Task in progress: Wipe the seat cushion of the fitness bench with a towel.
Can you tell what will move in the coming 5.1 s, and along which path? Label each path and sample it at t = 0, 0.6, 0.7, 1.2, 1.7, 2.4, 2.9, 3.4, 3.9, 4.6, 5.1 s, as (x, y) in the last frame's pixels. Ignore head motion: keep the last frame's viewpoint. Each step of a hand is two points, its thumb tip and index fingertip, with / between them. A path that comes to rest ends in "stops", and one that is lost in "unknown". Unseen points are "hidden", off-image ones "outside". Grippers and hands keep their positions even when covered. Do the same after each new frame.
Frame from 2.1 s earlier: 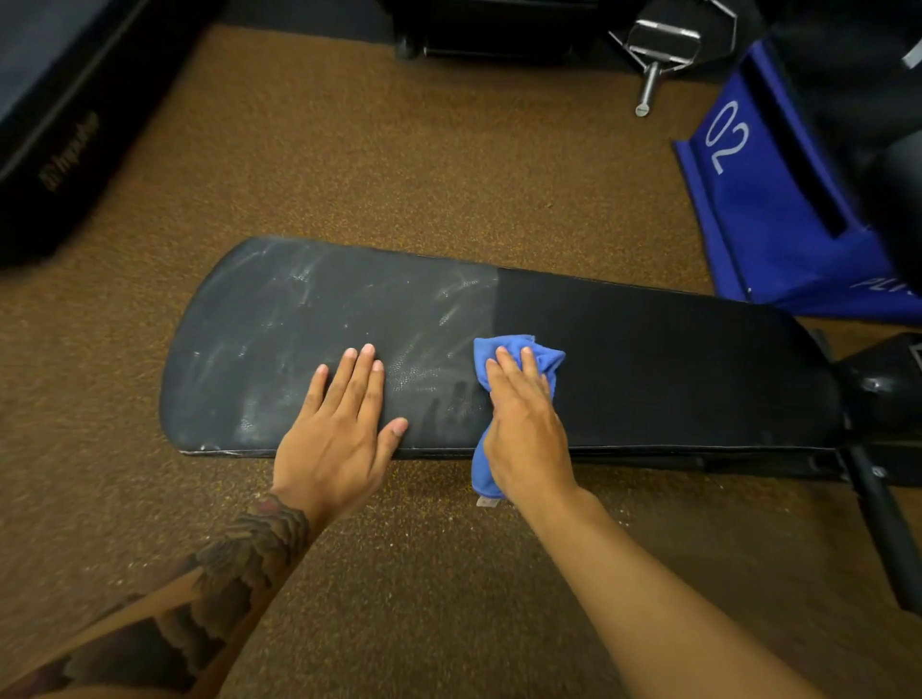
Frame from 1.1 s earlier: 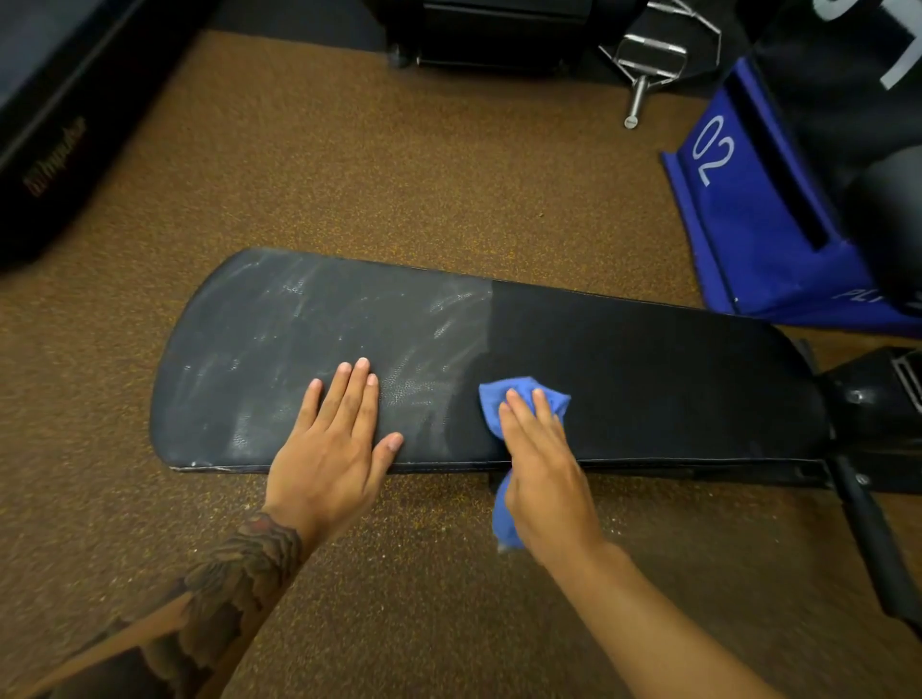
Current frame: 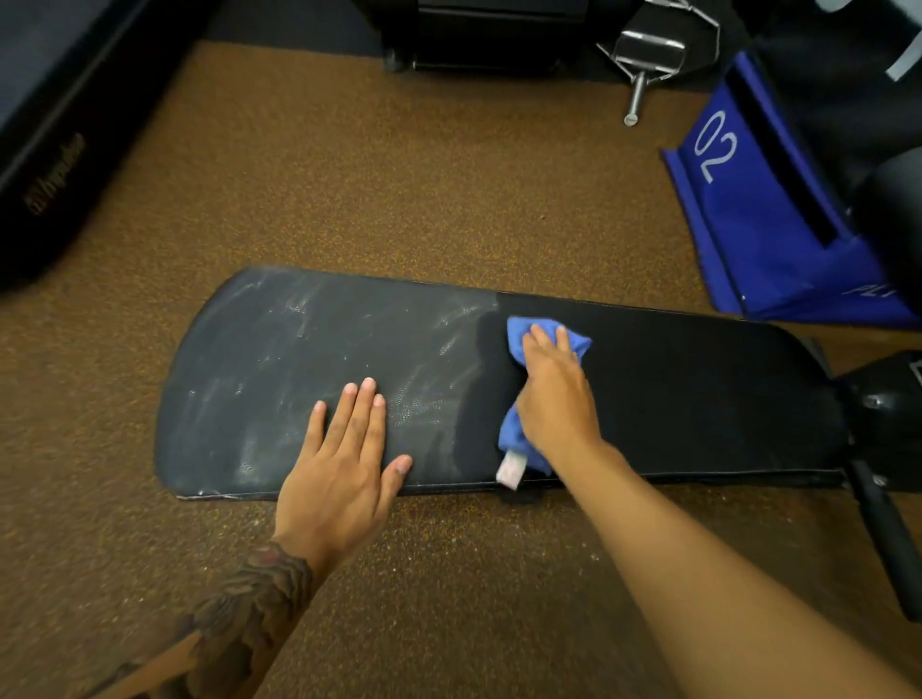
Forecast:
blue microfiber towel: (536, 382) (514, 336) (498, 326) (506, 326) (525, 325) (475, 384) (498, 420) (502, 457) (494, 392) (473, 384) (484, 355)
right hand: (544, 379)/(531, 327) (523, 331)/(507, 298) (505, 319)/(491, 299) (511, 317)/(495, 312) (524, 319)/(508, 308) (482, 388)/(463, 330) (501, 449)/(482, 391) (506, 505)/(486, 432) (494, 414)/(482, 354) (471, 396)/(470, 333) (482, 360)/(480, 306)

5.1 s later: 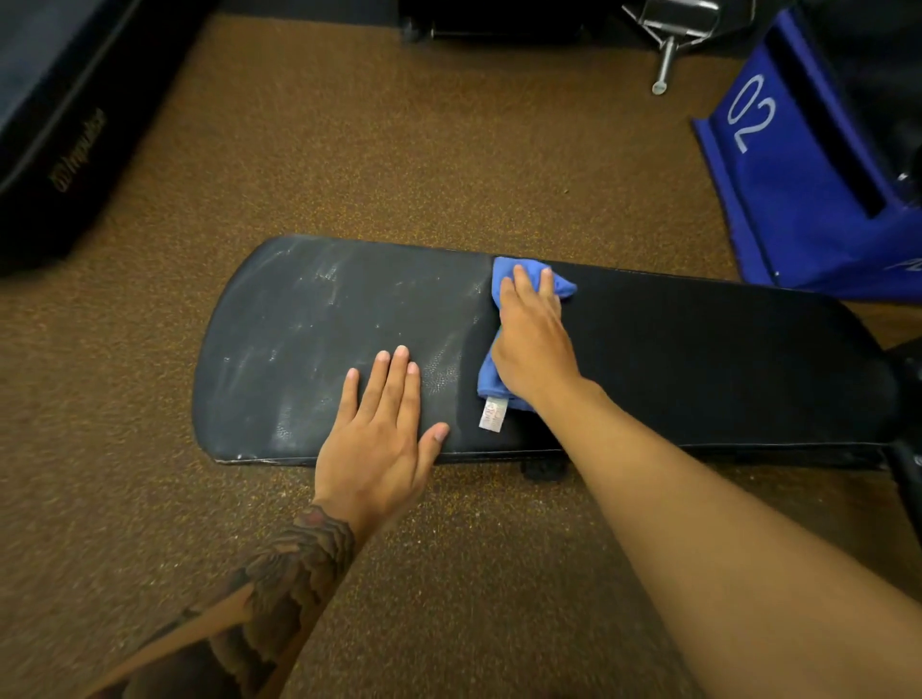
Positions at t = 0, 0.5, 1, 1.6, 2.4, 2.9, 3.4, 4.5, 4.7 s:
blue microfiber towel: (519, 324) (516, 289) (512, 288) (496, 292) (489, 339) (481, 377) (440, 360) (455, 330) (454, 336)
left hand: (437, 419)/(406, 370) (436, 421)/(405, 373) (436, 420)/(406, 375) (438, 422)/(404, 379) (437, 418)/(405, 383) (437, 420)/(408, 374) (320, 388)/(290, 342) stops
right hand: (516, 328)/(515, 274) (517, 289)/(509, 266) (511, 286)/(502, 243) (497, 295)/(490, 241) (511, 357)/(474, 303) (497, 402)/(457, 347) (451, 376)/(424, 317) (456, 327)/(450, 280) (433, 339)/(459, 288)

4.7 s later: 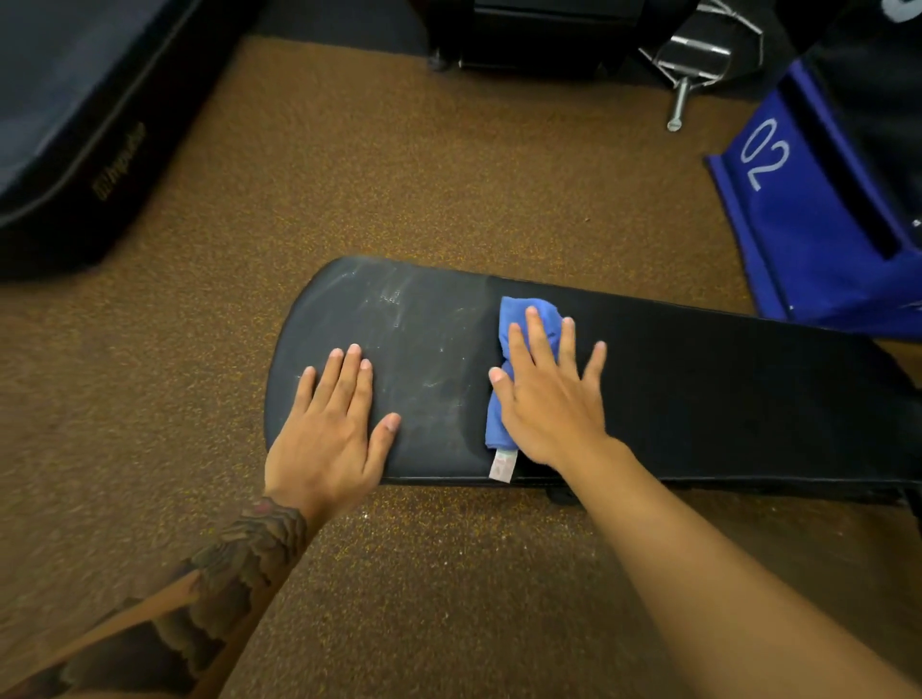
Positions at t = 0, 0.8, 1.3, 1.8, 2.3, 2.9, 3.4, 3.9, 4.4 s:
blue microfiber towel: (519, 363) (514, 328) (524, 330) (539, 332) (553, 318) (512, 338) (504, 395) (469, 421) (464, 418)
right hand: (500, 366)/(523, 316) (515, 338)/(521, 281) (525, 340)/(529, 285) (550, 339)/(541, 293) (565, 321)/(557, 292) (527, 348)/(515, 291) (524, 418)/(492, 365) (485, 456)/(462, 383) (467, 447)/(460, 369)

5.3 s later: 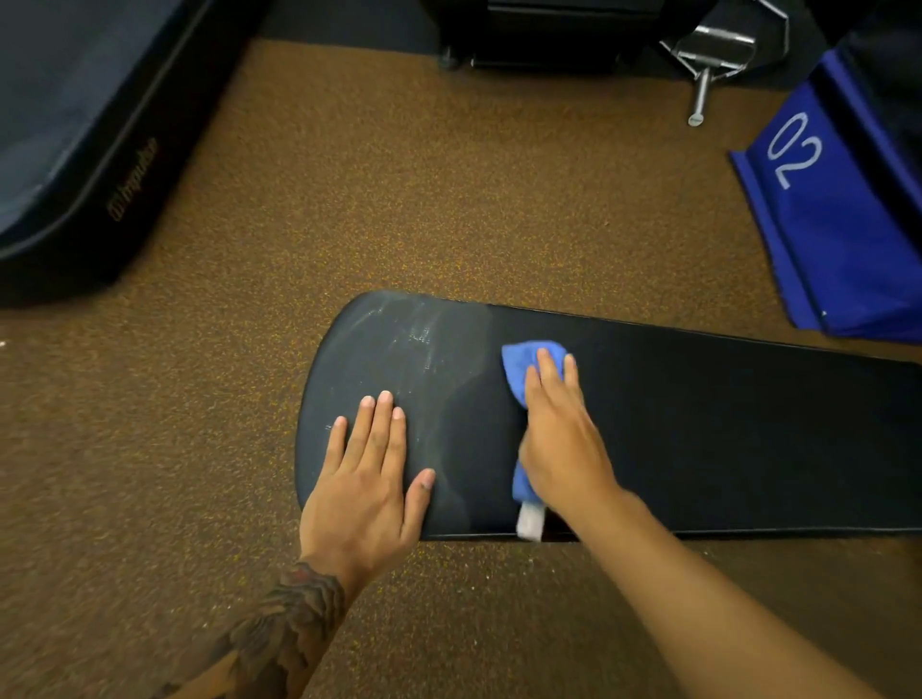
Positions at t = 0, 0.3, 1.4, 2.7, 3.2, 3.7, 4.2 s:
blue microfiber towel: (534, 406) (473, 402) (484, 344) (474, 507) (462, 459) (443, 483) (443, 457)
left hand: (424, 468)/(394, 414) (423, 467)/(393, 417) (424, 469)/(394, 415) (425, 465)/(392, 409) (411, 466)/(391, 406) (404, 474)/(384, 405) (480, 482)/(456, 430)
right hand: (549, 430)/(537, 363) (486, 427)/(468, 363) (486, 360)/(482, 299) (464, 570)/(468, 470) (459, 473)/(454, 412) (444, 472)/(452, 408) (482, 624)/(511, 528)

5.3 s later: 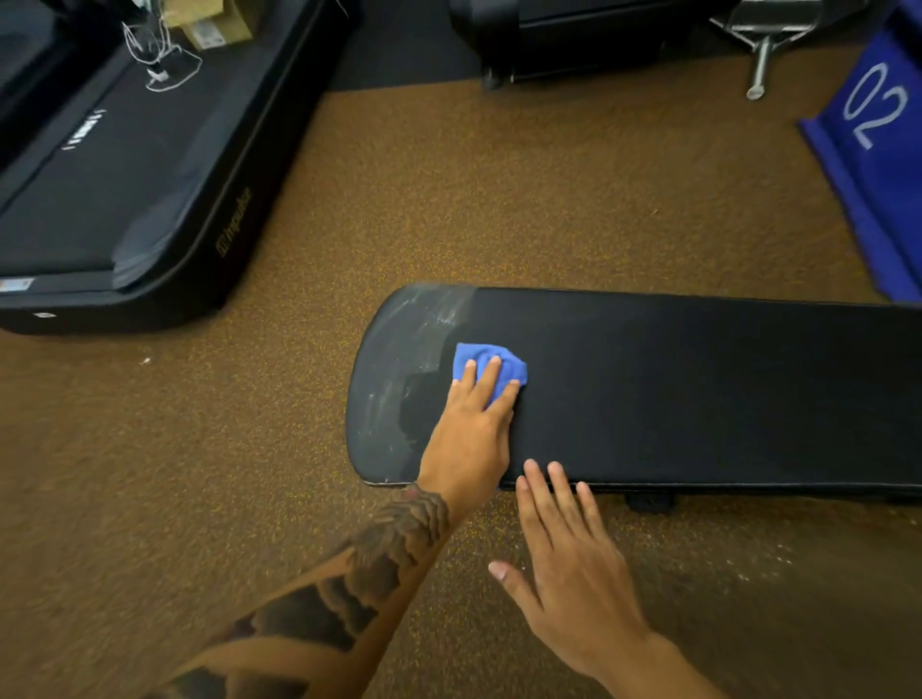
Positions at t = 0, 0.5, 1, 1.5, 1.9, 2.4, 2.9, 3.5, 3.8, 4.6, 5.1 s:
blue microfiber towel: (484, 396) (479, 362) (470, 320) (489, 313) (553, 311) (510, 321) (467, 353) (466, 389) (480, 391) (480, 398) (478, 401)
left hand: (505, 411)/(510, 386) (485, 389)/(499, 334) (470, 337)/(482, 289) (486, 308)/(494, 286) (554, 318)/(572, 291) (518, 331)/(535, 288) (467, 368)/(481, 319) (470, 407)/(476, 352) (534, 401)/(499, 354) (360, 506)/(365, 449) (366, 397)/(349, 357)
right hand: (493, 558)/(524, 482) (487, 554)/(523, 479) (493, 558)/(525, 480) (496, 557)/(525, 480) (496, 556)/(525, 482) (496, 558)/(525, 484) (496, 557)/(526, 482) (493, 558)/(525, 481) (492, 556)/(522, 481) (455, 400)/(477, 354) (455, 406)/(476, 360)

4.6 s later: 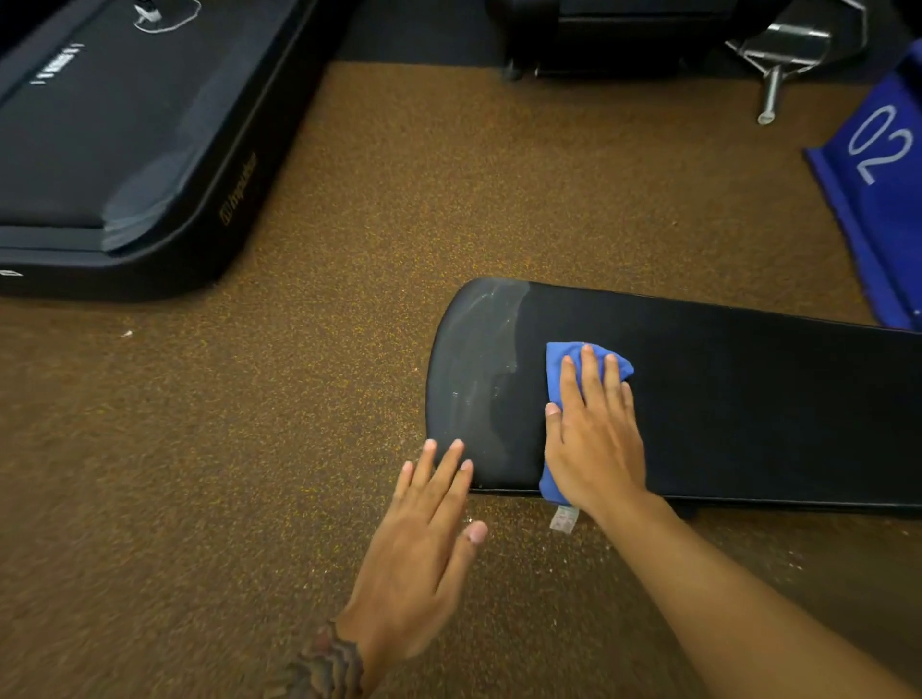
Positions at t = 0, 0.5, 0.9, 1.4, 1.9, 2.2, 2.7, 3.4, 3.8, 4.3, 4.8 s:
blue microfiber towel: (579, 404) (580, 407) (580, 406) (577, 410) (561, 388) (575, 413) (550, 380) (542, 345) (516, 354) (498, 355) (483, 319)
left hand: (483, 518)/(474, 454) (462, 396)/(433, 351) stops
right hand: (553, 404)/(574, 357) (560, 412)/(572, 364) (564, 418)/(570, 366) (568, 424)/(571, 380) (561, 400)/(554, 352) (588, 418)/(572, 378) (554, 395)/(537, 351) (549, 350)/(535, 308) (523, 361)/(503, 319) (506, 365)/(489, 325) (483, 325)/(473, 295)

